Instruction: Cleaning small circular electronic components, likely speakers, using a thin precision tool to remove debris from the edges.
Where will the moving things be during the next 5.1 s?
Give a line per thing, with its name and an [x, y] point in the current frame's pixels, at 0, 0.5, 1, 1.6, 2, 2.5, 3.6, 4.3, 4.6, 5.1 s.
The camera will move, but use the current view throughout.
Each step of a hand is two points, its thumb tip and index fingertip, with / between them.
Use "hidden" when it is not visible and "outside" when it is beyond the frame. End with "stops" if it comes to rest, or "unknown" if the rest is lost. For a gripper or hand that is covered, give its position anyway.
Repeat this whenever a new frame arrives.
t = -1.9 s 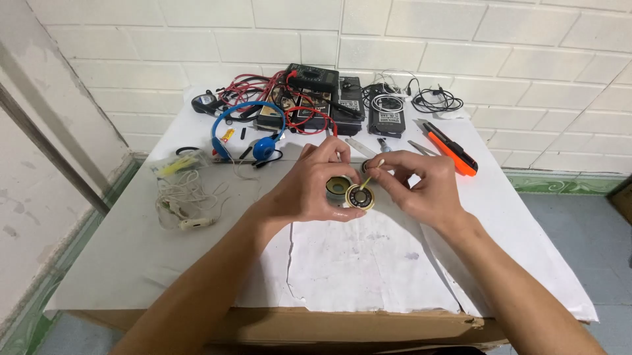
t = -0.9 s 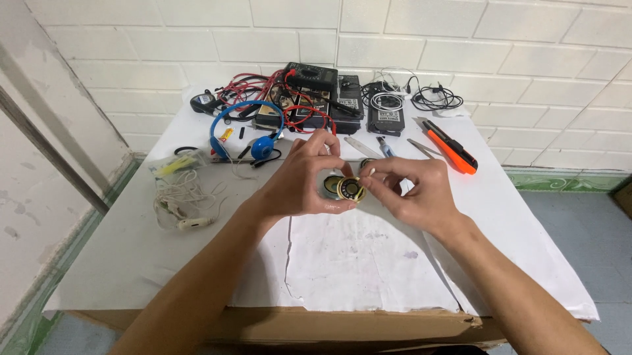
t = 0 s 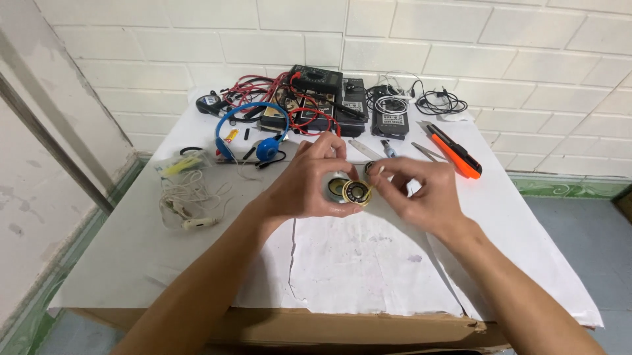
left hand: [358, 212]/[352, 181] [362, 215]/[359, 183] [361, 211]/[355, 181] [363, 218]/[358, 187] [362, 219]/[357, 187] [364, 220]/[361, 186] [363, 217]/[358, 186] [365, 222]/[358, 188] stops

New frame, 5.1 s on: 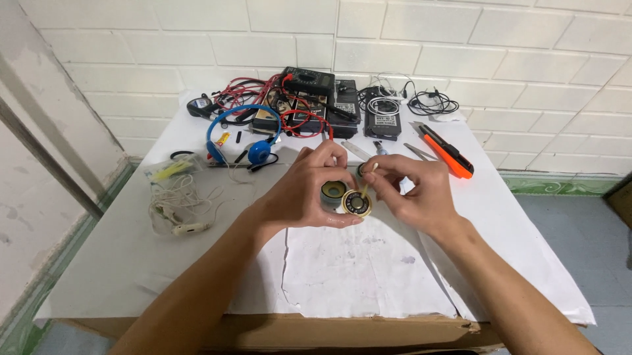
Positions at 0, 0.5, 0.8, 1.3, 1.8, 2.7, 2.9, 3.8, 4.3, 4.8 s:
yellow cotton swab: [368, 181] [356, 195] [355, 196] [370, 190] [368, 183] [370, 188] [363, 195] [367, 185] [366, 194] [377, 180]
right hand: [369, 177]/[366, 170] [356, 190]/[353, 184] [354, 193]/[351, 187] [371, 185]/[368, 178] [365, 179]/[363, 174] [370, 179]/[367, 173] [363, 188]/[357, 182] [368, 178]/[366, 172] [366, 188]/[359, 179] [377, 174]/[375, 167]

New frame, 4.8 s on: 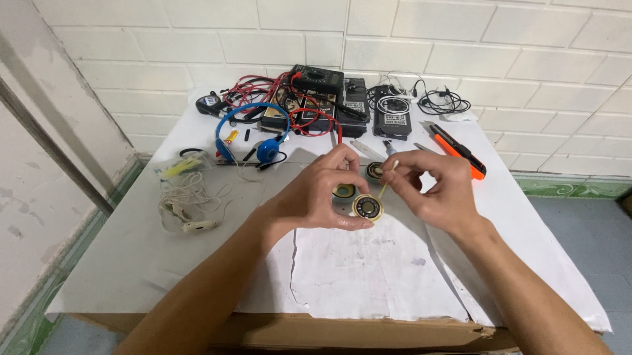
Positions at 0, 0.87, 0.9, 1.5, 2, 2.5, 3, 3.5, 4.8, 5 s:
gold-rimmed round speaker: [367, 207] [356, 188] [356, 188] [366, 197] [374, 209] [371, 208] [371, 201] [368, 206] [353, 203] [353, 202]
yellow cotton swab: [387, 180] [379, 184] [380, 184] [392, 177] [387, 178] [372, 188] [370, 188] [366, 193] stops
left hand: [369, 227]/[363, 196] [359, 207]/[352, 177] [360, 207]/[352, 177] [368, 217]/[363, 187] [374, 231]/[369, 196] [372, 226]/[363, 195] [372, 218]/[359, 190] [372, 220]/[358, 193] [356, 220]/[349, 191] [355, 220]/[349, 190]
right hand: [388, 175]/[386, 167] [380, 179]/[377, 173] [379, 179]/[377, 174] [390, 167]/[389, 163] [386, 170]/[384, 166] [370, 181]/[365, 176] [368, 182]/[362, 176] [363, 191]/[357, 186] [370, 191]/[364, 184] [371, 191]/[367, 183]

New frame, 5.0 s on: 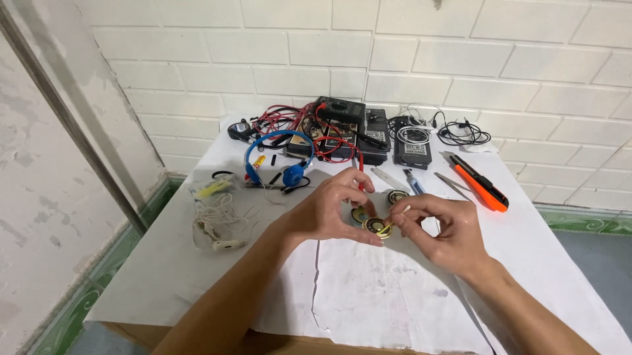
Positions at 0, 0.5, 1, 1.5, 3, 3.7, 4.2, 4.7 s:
gold-rimmed round speaker: [376, 228] [376, 228] [388, 248] [383, 258] stops
yellow cotton swab: [393, 221] [398, 221] [414, 205] [412, 209] [392, 192] [392, 216] hidden hidden
light blue round speaker housing with yellow interior: [360, 215] [360, 215] [360, 215] [363, 216] [378, 227] [378, 227] [369, 218] [370, 217]
left hand: [379, 246]/[372, 216] [378, 245]/[372, 217] [386, 266]/[386, 236] [364, 233]/[359, 203] [378, 244]/[374, 219] [377, 246]/[372, 220] [364, 222]/[372, 204] [368, 213]/[369, 201]
right hand: [395, 219]/[391, 210] [401, 213]/[397, 206] [413, 199]/[410, 191] [410, 212]/[412, 208] [399, 206]/[394, 198] [396, 221]/[390, 214] [471, 218]/[475, 183] [454, 203]/[455, 193]

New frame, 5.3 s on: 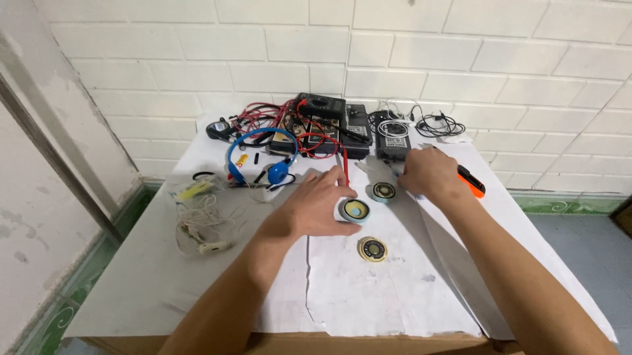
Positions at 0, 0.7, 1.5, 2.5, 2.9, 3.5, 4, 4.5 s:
light blue utility knife: [397, 174] [428, 164] [412, 203] [400, 201] [393, 209] [396, 206] [395, 214] [403, 215]
left hand: [356, 231]/[353, 201] [364, 226]/[366, 196] [359, 231]/[351, 203] [356, 232]/[351, 203] [358, 231]/[351, 202] [359, 232]/[352, 199] [359, 232]/[354, 204] [362, 231]/[358, 205]
right hand: [401, 179]/[409, 178] [412, 183]/[408, 166] [389, 206]/[366, 198] [388, 211]/[378, 194] [383, 217]/[368, 198] [387, 214]/[365, 197] [378, 219]/[359, 212] [375, 223]/[359, 212]

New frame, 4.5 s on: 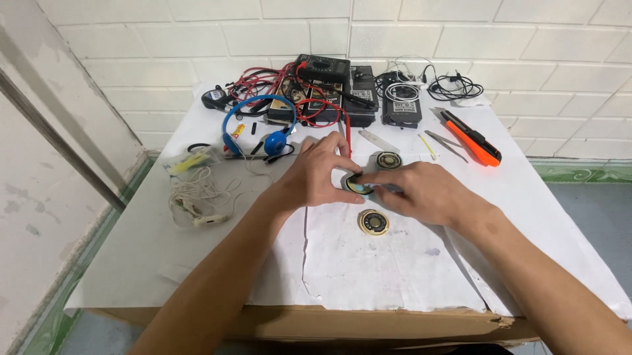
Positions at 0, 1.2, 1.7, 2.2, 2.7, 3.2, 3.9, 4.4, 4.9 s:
right hand: [376, 194]/[359, 183] [386, 188]/[367, 178] [388, 188]/[370, 175] [384, 189]/[367, 175] [394, 189]/[371, 178] [385, 195]/[363, 185] [384, 192]/[364, 183] [383, 199]/[359, 188] [389, 189]/[370, 177]

